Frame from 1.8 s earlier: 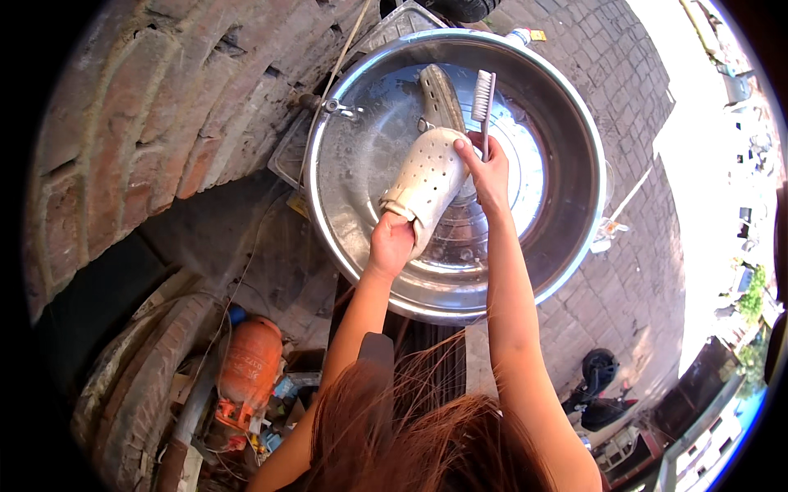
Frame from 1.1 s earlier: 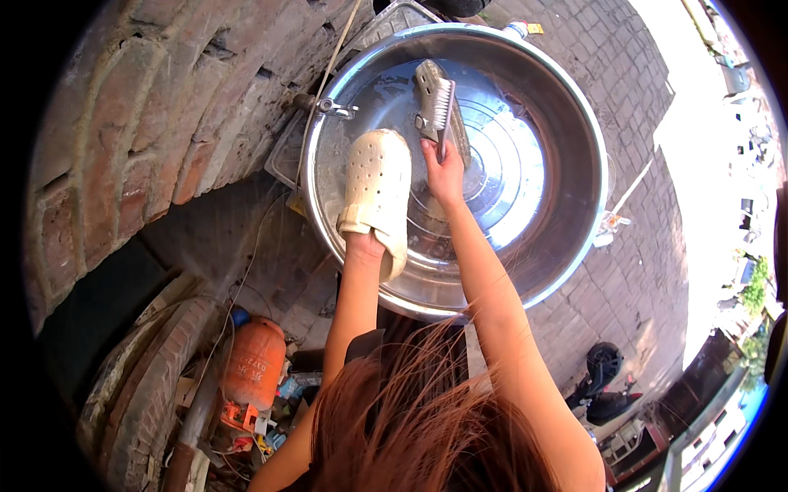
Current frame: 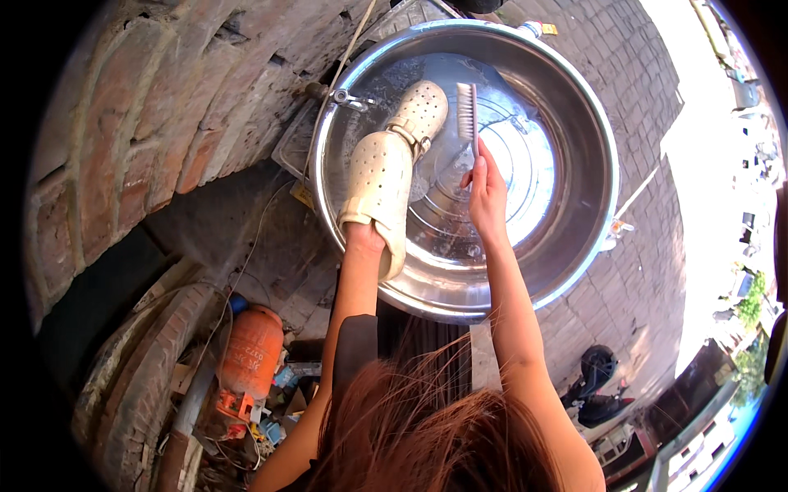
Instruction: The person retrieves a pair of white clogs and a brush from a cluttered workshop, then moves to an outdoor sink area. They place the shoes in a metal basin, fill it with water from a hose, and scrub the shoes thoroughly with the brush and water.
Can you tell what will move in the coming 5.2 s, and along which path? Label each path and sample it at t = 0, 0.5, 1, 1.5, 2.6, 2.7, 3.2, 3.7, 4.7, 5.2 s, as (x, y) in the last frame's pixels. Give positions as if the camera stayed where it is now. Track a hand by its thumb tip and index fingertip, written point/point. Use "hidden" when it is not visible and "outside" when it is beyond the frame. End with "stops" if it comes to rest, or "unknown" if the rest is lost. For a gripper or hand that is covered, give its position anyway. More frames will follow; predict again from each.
white clog: (378, 197) (407, 194) (422, 183) (439, 192) (447, 184) (435, 173) (447, 191) (427, 185) (463, 186) (450, 164)
pale pink scrub brush: (469, 122) (434, 193) (494, 154) (499, 161) (524, 163) (517, 186) (521, 177) (494, 184) (452, 192) (478, 204)
left hand: (361, 184)/(378, 167) (384, 174)/(408, 161) (398, 166)/(424, 155) (420, 163)/(441, 167) (430, 157)/(450, 162) (427, 150)/(448, 155) (436, 165)/(453, 167) (445, 202)/(450, 183) (464, 223)/(471, 202) (471, 203)/(473, 190)
right hand: (473, 164)/(471, 144) (459, 223)/(456, 195) (499, 212)/(506, 186) (519, 190)/(510, 173) (527, 209)/(526, 190) (529, 216)/(529, 196) (531, 214)/(529, 195) (515, 222)/(511, 202) (504, 220)/(493, 201) (506, 239)/(501, 214)

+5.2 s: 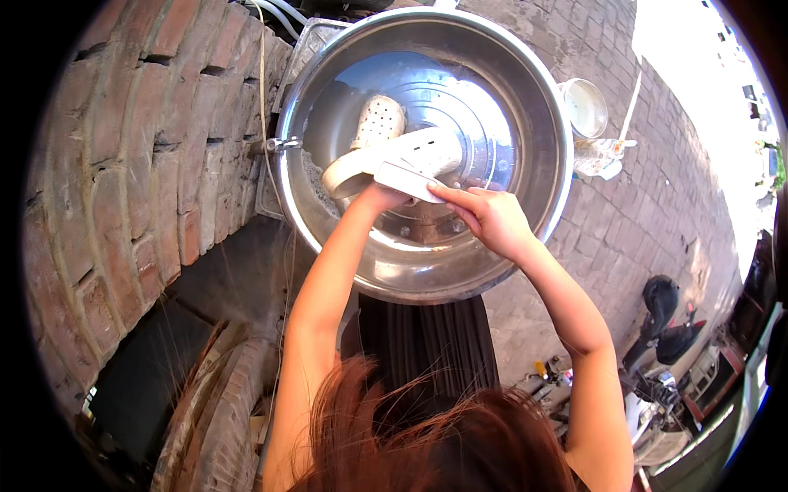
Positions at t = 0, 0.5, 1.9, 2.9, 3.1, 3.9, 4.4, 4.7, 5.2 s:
white clog: (394, 157) (416, 162) (399, 140) (374, 138) (374, 139) (376, 150) (375, 169) (399, 165) (414, 168)
pale pink scrub brush: (412, 183) (397, 173) (416, 187) (424, 194) (405, 115) (445, 132) (455, 157) (443, 114) (441, 82)
left hand: (427, 184)/(427, 170) (439, 182)/(438, 164) (378, 139)/(407, 125) (340, 151)/(357, 119) (339, 159)/(354, 127) (328, 158)/(361, 142) (337, 163)/(362, 154) (367, 154)/(391, 148) (341, 193)/(353, 185)
right hand: (456, 204)/(438, 183) (451, 198)/(433, 178) (442, 212)/(428, 189) (435, 216)/(434, 192) (425, 169)/(425, 145) (478, 155)/(465, 140) (484, 170)/(471, 157) (456, 147)/(463, 119) (449, 118)/(453, 91)

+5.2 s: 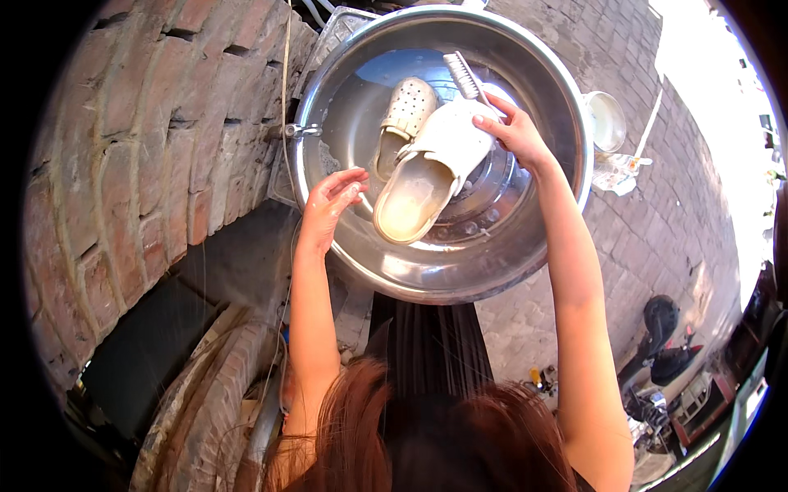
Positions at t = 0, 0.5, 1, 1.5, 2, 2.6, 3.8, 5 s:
white clog: (435, 166) (335, 208) (360, 178) (370, 146) (371, 145) (362, 142) (399, 122) (370, 139)
pale pink scrub brush: (469, 84) (366, 161) (396, 156) (383, 155) (382, 155) (381, 154) (410, 197) (393, 164)
left hand: (359, 185)/(371, 178) (315, 228)/(342, 216) (339, 190)/(360, 179) (344, 162)/(369, 150) (350, 163)/(374, 152) (347, 151)/(367, 143) (356, 134)/(386, 132) (361, 148)/(373, 138)
right hand: (474, 120)/(479, 94) (378, 168)/(375, 157) (413, 177)/(411, 166) (390, 171)/(389, 161) (379, 163)/(379, 159) (399, 173)/(393, 162) (454, 223)/(436, 207) (411, 195)/(405, 180)

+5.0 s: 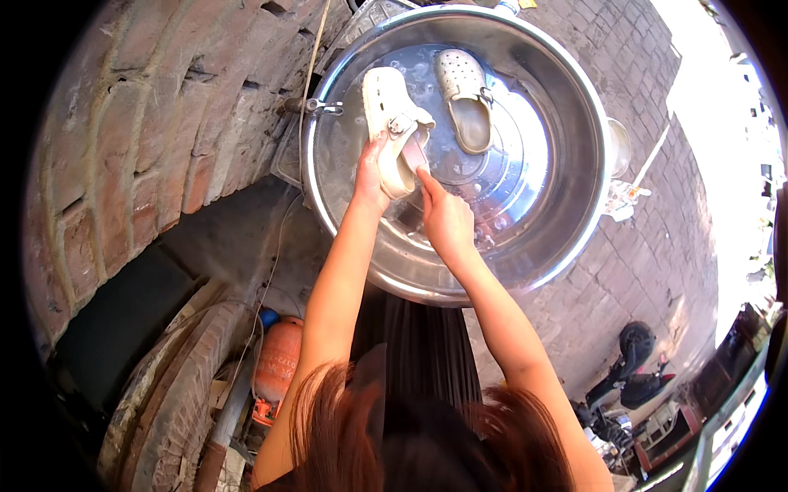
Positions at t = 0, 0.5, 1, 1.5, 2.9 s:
white clog: (394, 127) (421, 147) (422, 149) (406, 138) (420, 127)
pale pink scrub brush: (415, 156) (412, 163) (409, 170) (406, 177) (409, 159)
left hand: (384, 135)/(396, 127) (398, 150)/(390, 140) (363, 132)/(405, 123) (360, 131)/(394, 124) (379, 128)/(403, 124)
right hand: (429, 191)/(425, 175) (431, 164)/(428, 159) (423, 187)/(420, 179) (414, 182)/(414, 196) (433, 186)/(434, 186)

